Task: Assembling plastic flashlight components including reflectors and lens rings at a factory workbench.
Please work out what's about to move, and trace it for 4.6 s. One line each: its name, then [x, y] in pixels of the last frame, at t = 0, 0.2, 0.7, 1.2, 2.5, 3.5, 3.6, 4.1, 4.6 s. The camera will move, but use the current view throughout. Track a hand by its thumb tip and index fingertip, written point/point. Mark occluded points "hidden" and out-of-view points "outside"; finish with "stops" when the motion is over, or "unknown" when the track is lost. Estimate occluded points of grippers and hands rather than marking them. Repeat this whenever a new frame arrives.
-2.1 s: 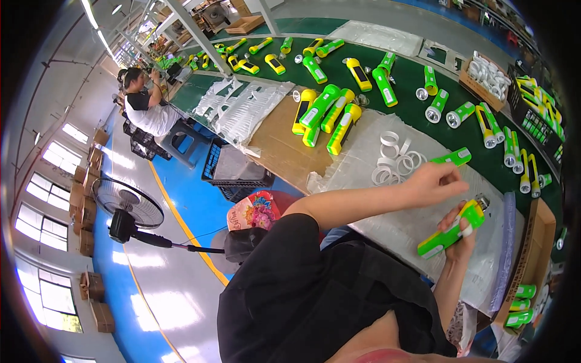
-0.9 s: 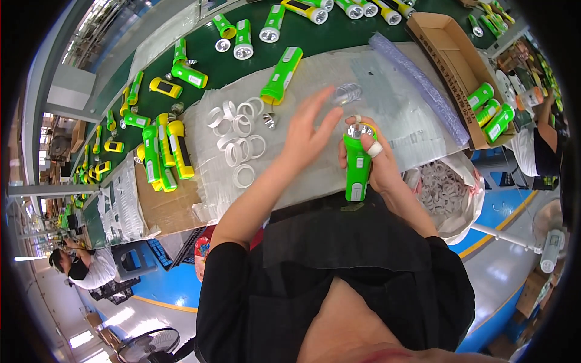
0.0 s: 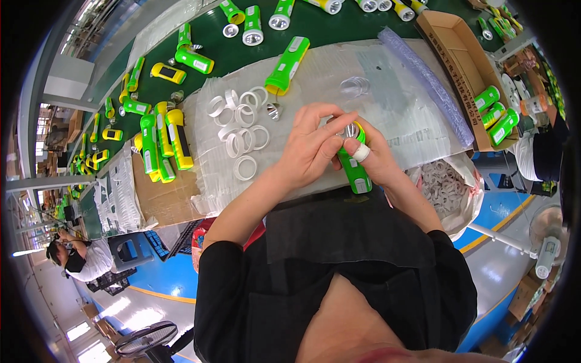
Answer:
green and yellow flashlight: [355, 162] [337, 165] [291, 126] [294, 125] [315, 131] [315, 133] [316, 133] [316, 133] [319, 129]
white plastic lens ring: [216, 106] [216, 106] [233, 100] [261, 91] [325, 91] [325, 90] [326, 87] [330, 90] [331, 83]
silver flashlight reflector: [350, 131] [332, 121] [287, 99] [291, 97] [324, 92] hidden hidden [328, 90] hidden
left hand: [340, 139]/[352, 114] [321, 142]/[334, 124] [223, 98]/[204, 80] [266, 112]/[255, 97] [336, 113]/[326, 89] [337, 112]/[326, 88] [337, 112]/[325, 88] [339, 106]/[326, 86] [338, 105]/[326, 82]
right hand: [345, 138]/[332, 121] [323, 143]/[310, 128] [285, 103]/[278, 86] [280, 107]/[272, 88] [322, 106]/[343, 80] [326, 99]/[343, 74] [319, 96]/[339, 71] [323, 100]/[346, 71] [324, 91]/[341, 73]

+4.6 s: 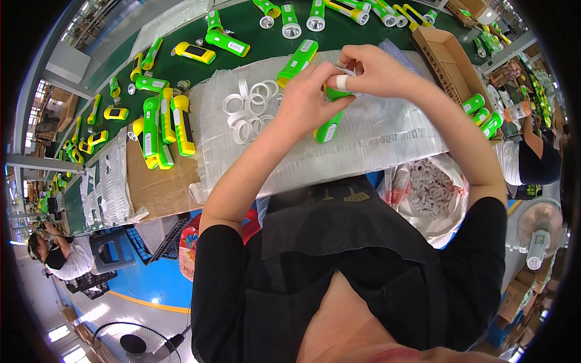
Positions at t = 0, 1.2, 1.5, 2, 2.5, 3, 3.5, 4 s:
green and yellow flashlight: [330, 118] [268, 17] stops
green and yellow flashlight: [266, 6] [270, 3] [269, 3] [216, 7] [208, 116] stops
green and yellow flashlight: [214, 21] [217, 17] [217, 21] [111, 101] [139, 137] [138, 132] stops
green and yellow flashlight: [152, 83] [152, 83] [152, 83] [152, 83] [152, 83] [164, 81] [118, 94] [125, 141]
green and yellow flashlight: [227, 44] [227, 44] [227, 44] [227, 44] [227, 44] [244, 42] [212, 40] [174, 111]
yellow flashlight with solar panel: [194, 53] [194, 53] [194, 53] [194, 53] [194, 53] [194, 53] [195, 48] [155, 115]
white plastic lens ring: [341, 80] [264, 21] stops
left hand: [347, 99]/[339, 77] [236, 19]/[219, 19] [227, 21]/[212, 26] [124, 114]/[109, 107] [144, 139]/[149, 122] [169, 74]/[157, 71] [126, 92]/[116, 82] [128, 140]/[118, 135]
right hand: [336, 86]/[350, 72] [280, 11]/outside [277, 8]/[287, 3] [233, 24]/[221, 15] [211, 99]/[197, 107] [246, 50]/[252, 33] [207, 49]/[213, 41] [169, 112]/[172, 110]

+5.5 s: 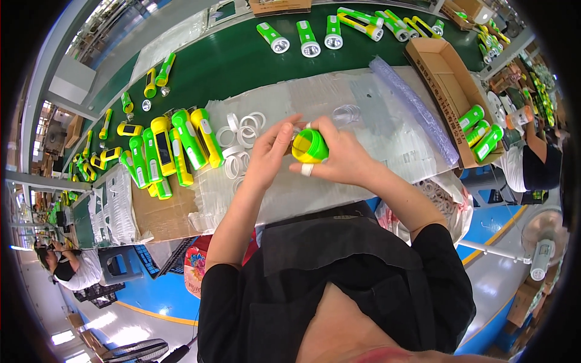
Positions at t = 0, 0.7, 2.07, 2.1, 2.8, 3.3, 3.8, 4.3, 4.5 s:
green and yellow flashlight: [310, 146] [327, 203] [357, 187] [356, 188] [333, 195] [322, 208] [302, 171] [296, 169] [295, 169]
white plastic lens ring: [241, 185] [241, 185] [241, 185] [241, 185] [241, 185] [241, 185] [241, 185] [245, 178] [238, 137]
silver flashlight reflector: [294, 134] hidden [354, 160] [353, 160] [327, 170] [317, 160] [305, 149] [295, 151] [294, 156]
left hand: [286, 122]/[296, 111] [321, 178]/[331, 158] [317, 148]/[309, 124] [317, 148]/[308, 124] [315, 175]/[327, 155] [304, 189]/[318, 171] [257, 189]/[233, 173] [250, 184]/[240, 161] [246, 146]/[230, 128]
right hand: [297, 166]/[311, 126] [307, 176]/[297, 167] [361, 163]/[343, 150] [359, 163]/[341, 150] [321, 179]/[313, 164] [307, 193]/[300, 171] [296, 166]/[285, 141] [289, 164]/[279, 141] [288, 169]/[277, 145]

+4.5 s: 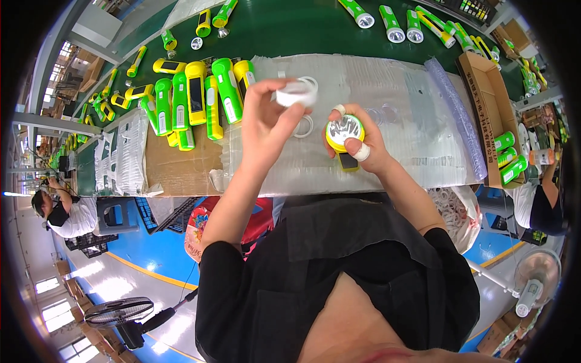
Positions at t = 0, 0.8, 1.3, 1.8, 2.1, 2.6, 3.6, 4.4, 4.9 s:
green and yellow flashlight: [346, 143] [346, 142] [347, 141] [356, 143] [357, 144] [359, 143] [343, 39] [360, 13] [360, 13]
green and yellow flashlight: [224, 13] [224, 13] [224, 13] [224, 13] [224, 13] [224, 13] [224, 13] [323, 22] [372, 152]
white plastic lens ring: [295, 95] [332, 119] [342, 118] [372, 117] [378, 124] [375, 126] [363, 25] [375, 26] [386, 27]
silver flashlight reflector: [345, 130] [358, 124] [354, 120] [375, 121] [381, 127] [375, 130] hidden hidden [387, 28]
silver flashlight reflector: [222, 33] [222, 33] [222, 33] [222, 33] [222, 33] [222, 33] [222, 33] [300, 47] [324, 111]
left hand: [302, 107]/[288, 84] [344, 149]/[337, 115] [344, 145]/[344, 111] [367, 142]/[360, 114] [372, 145]/[366, 121] [372, 140]/[367, 120] [326, 46]/[312, 16] [315, 24]/[307, 30] [334, 103]/[334, 92]
right hand: [344, 141]/[332, 114] [342, 134]/[335, 105] [347, 130]/[345, 89] [375, 131]/[373, 97] [386, 138]/[376, 112] [381, 138]/[391, 104] [358, 16]/[363, 16] [339, 43]/[335, 8] [351, 134]/[356, 112]

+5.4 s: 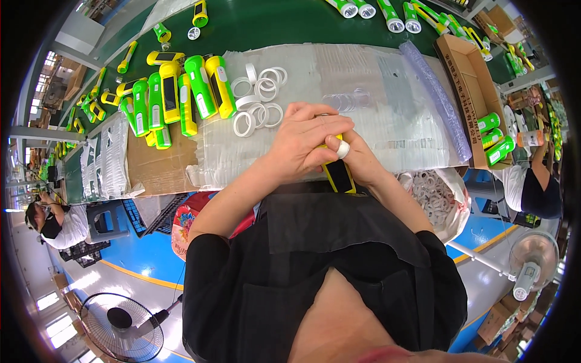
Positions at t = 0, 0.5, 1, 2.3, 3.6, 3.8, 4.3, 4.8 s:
green and yellow flashlight: [337, 167] [361, 153] [335, 159] [320, 108] [330, 120] [331, 120] [332, 123] [365, 103]
white plastic lens ring: [246, 102] [246, 102] [246, 102] [279, 114] [339, 93] [342, 93] [350, 89] [408, 86]
silver flashlight reflector: [326, 108] [360, 121] [327, 130] [321, 90] [339, 91] [342, 91] [348, 89] hidden
left hand: [342, 151]/[348, 123] [331, 110]/[328, 86] [318, 137]/[335, 116] [292, 136]/[283, 121] [344, 117]/[336, 90] [347, 115]/[341, 88] [350, 112]/[343, 89] [351, 168]/[357, 60]
right hand: [327, 135]/[314, 123] [362, 121]/[345, 112] [322, 134]/[312, 125] [319, 97]/[310, 78] [354, 102]/[336, 80] [354, 104]/[348, 84] [344, 101]/[360, 78] [394, 103]/[393, 53]

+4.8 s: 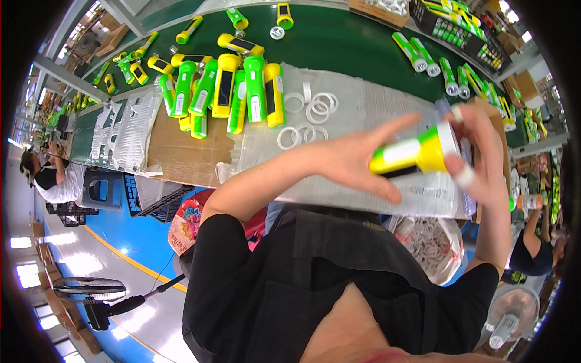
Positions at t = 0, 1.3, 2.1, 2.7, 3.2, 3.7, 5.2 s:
green and yellow flashlight: [415, 152] [407, 54] stops
green and yellow flashlight: [284, 15] [382, 85] [371, 198] [413, 196] [390, 194] [356, 172] [382, 162]
white plastic lens ring: [448, 145] [416, 66] stops
white plastic lens ring: [289, 138] [289, 138] [289, 138] [289, 138] [289, 138] [289, 138] [387, 133]
silver flashlight reflector: [277, 33] [341, 99] [384, 137] [413, 168] [389, 168] [354, 149] [392, 134]
left hand: [390, 203]/[417, 114] [379, 83]/[375, 80] [372, 168]/[384, 161] [374, 150]/[378, 128] [376, 169]/[389, 154] [340, 150]/[346, 131] [382, 157]/[385, 132]
right hand: [442, 160]/[448, 119] [372, 107]/[364, 63] [361, 166]/[349, 156] [409, 166]/[397, 155] [379, 172]/[367, 156] [358, 150]/[341, 134] [391, 148]/[385, 120]

